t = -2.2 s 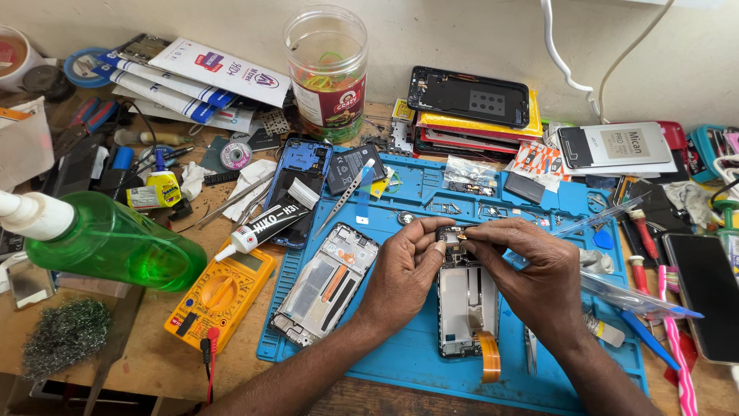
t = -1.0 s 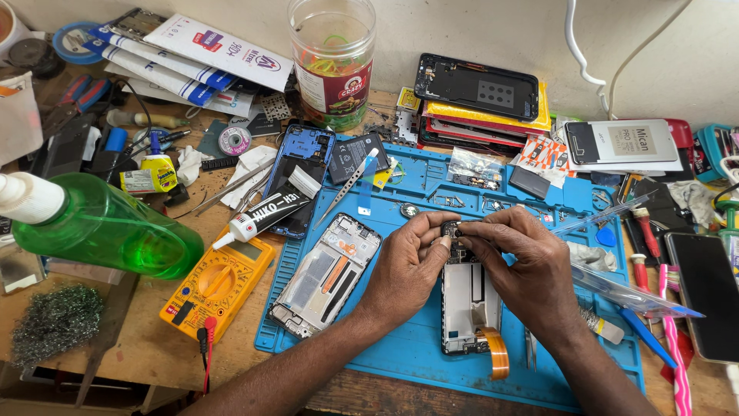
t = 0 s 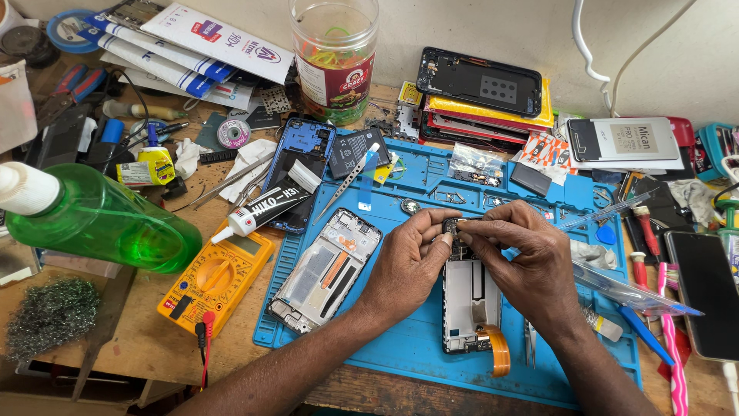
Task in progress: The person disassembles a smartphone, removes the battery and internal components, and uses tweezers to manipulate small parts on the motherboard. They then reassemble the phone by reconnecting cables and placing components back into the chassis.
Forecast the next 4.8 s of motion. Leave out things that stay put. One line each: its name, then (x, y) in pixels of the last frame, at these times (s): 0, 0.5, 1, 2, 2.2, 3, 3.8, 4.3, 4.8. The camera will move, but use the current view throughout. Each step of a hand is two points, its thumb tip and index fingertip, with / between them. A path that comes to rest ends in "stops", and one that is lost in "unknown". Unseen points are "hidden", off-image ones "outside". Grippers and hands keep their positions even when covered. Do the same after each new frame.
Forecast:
right hand: (467, 244)/(463, 226) (467, 244)/(468, 224) (471, 246)/(469, 228) (465, 249)/(461, 235) (465, 247)/(461, 235) (482, 241)/(482, 224) (470, 250)/(472, 235) (475, 248)/(476, 231) (475, 245)/(478, 229)

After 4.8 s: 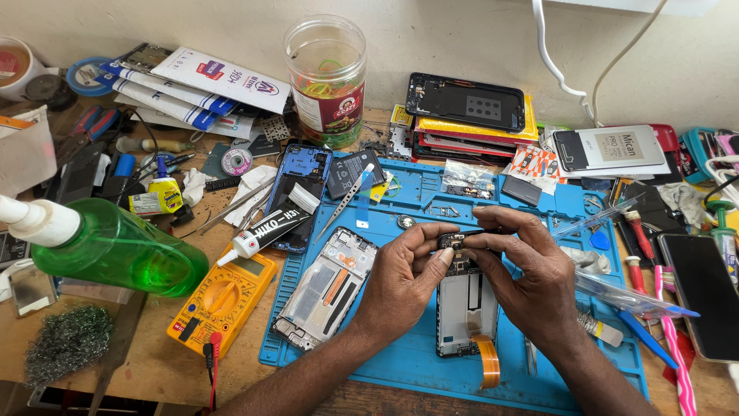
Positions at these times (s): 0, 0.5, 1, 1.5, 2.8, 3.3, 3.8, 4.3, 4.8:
right hand: (468, 257)/(469, 242) (469, 255)/(469, 240) (469, 256)/(468, 241) (467, 257)/(465, 242) (462, 251)/(459, 238) (461, 245)/(455, 232) stops

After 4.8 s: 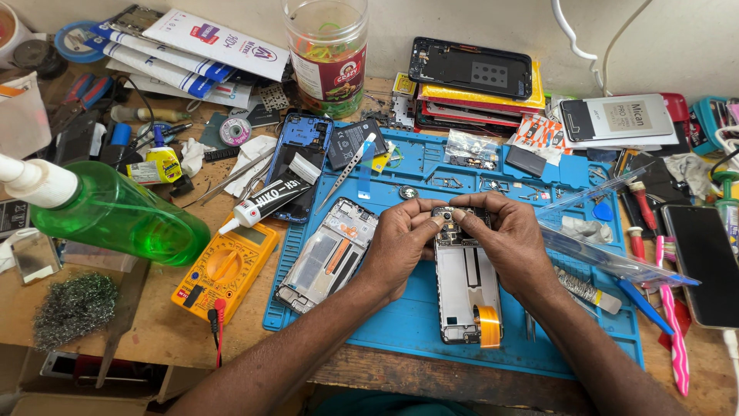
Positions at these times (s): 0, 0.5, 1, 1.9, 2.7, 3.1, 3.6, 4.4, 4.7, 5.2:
open smartphone chassis with motherboard and orange flex cable: (466, 275) (465, 271) (465, 269) (469, 274) (471, 278) (465, 275) (463, 272) (463, 236) (454, 275) (444, 301)
left hand: (441, 218)/(450, 209) (444, 216)/(456, 204) (443, 220)/(454, 200) (445, 222)/(458, 202) (441, 214)/(459, 207) (444, 217)/(460, 209) (443, 218)/(460, 209) (404, 212)/(409, 185) (391, 259)/(394, 227) (389, 311)/(404, 277)
right hand: (456, 218)/(452, 208) (455, 226)/(456, 204) (456, 225)/(457, 202) (471, 227)/(464, 200) (464, 231)/(464, 215) (465, 231)/(466, 215) (465, 231)/(465, 216) (506, 341)/(543, 238) (487, 339)/(547, 255) (483, 356)/(505, 295)

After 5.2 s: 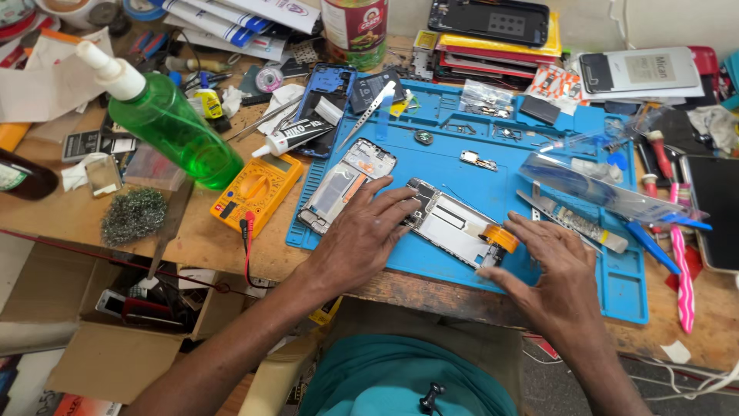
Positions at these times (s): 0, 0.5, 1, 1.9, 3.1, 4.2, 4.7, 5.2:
open smartphone chassis with motherboard and orange flex cable: (453, 226) (449, 225) (449, 219) (441, 211) (440, 211) (447, 225) stops
left hand: (402, 232)/(417, 202) (413, 234)/(422, 209) (409, 232)/(423, 204) (396, 227)/(419, 198) (395, 229)/(419, 198) (400, 230)/(419, 202) (421, 239)/(427, 208) (424, 246)/(429, 210)
right hand: (485, 279)/(508, 223) (456, 219)/(465, 186) (449, 211)/(455, 181) (448, 219)/(432, 197) (448, 219)/(430, 199) (453, 207)/(432, 197) (462, 210)/(444, 201) (507, 247)/(487, 244)

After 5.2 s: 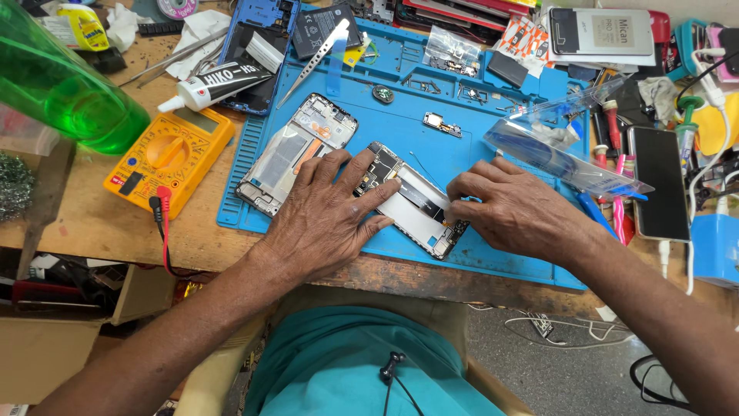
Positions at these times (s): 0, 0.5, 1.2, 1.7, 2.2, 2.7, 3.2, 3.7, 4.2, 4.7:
left hand: (388, 224)/(393, 182) (386, 223)/(392, 179) (384, 221)/(395, 181) (383, 222)/(392, 181) (378, 225)/(393, 183) (376, 223)/(377, 171) (378, 224)/(378, 174) (374, 220)/(385, 171) (395, 222)/(395, 178) (423, 251)/(437, 206)
right hand: (472, 222)/(452, 218) (465, 229)/(424, 201) (448, 263)/(425, 198) (455, 269)/(432, 208) (439, 266)/(418, 197) (420, 249)/(400, 182) (468, 273)/(449, 215) (461, 250)/(430, 202) (494, 258)/(453, 200) (492, 260)/(468, 219)

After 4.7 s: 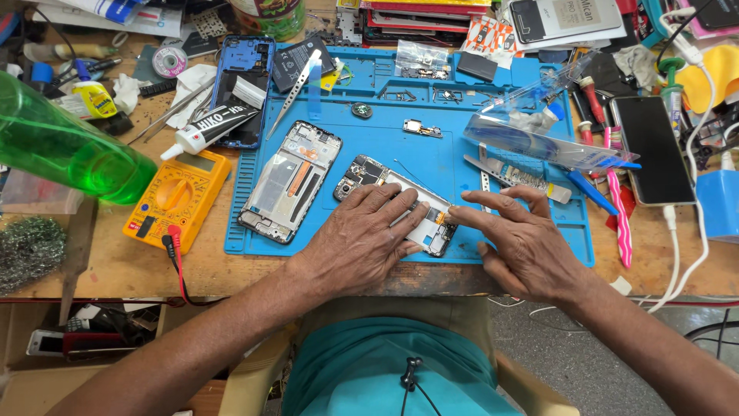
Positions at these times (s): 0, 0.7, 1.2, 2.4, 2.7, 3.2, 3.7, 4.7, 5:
left hand: (417, 249)/(423, 204) (417, 266)/(432, 212) (418, 268)/(437, 210) (414, 279)/(422, 221) (378, 237)/(369, 184) (376, 229)/(362, 177) (373, 198)/(394, 166) (373, 186)/(366, 157) (370, 191)/(368, 164)
right hand: (488, 249)/(456, 212) (488, 244)/(471, 200) (483, 261)/(454, 207) (479, 215)/(470, 176) (463, 211)/(448, 177) (463, 211)/(450, 174) (474, 230)/(451, 200) (431, 224)/(396, 168) (424, 217)/(393, 169)

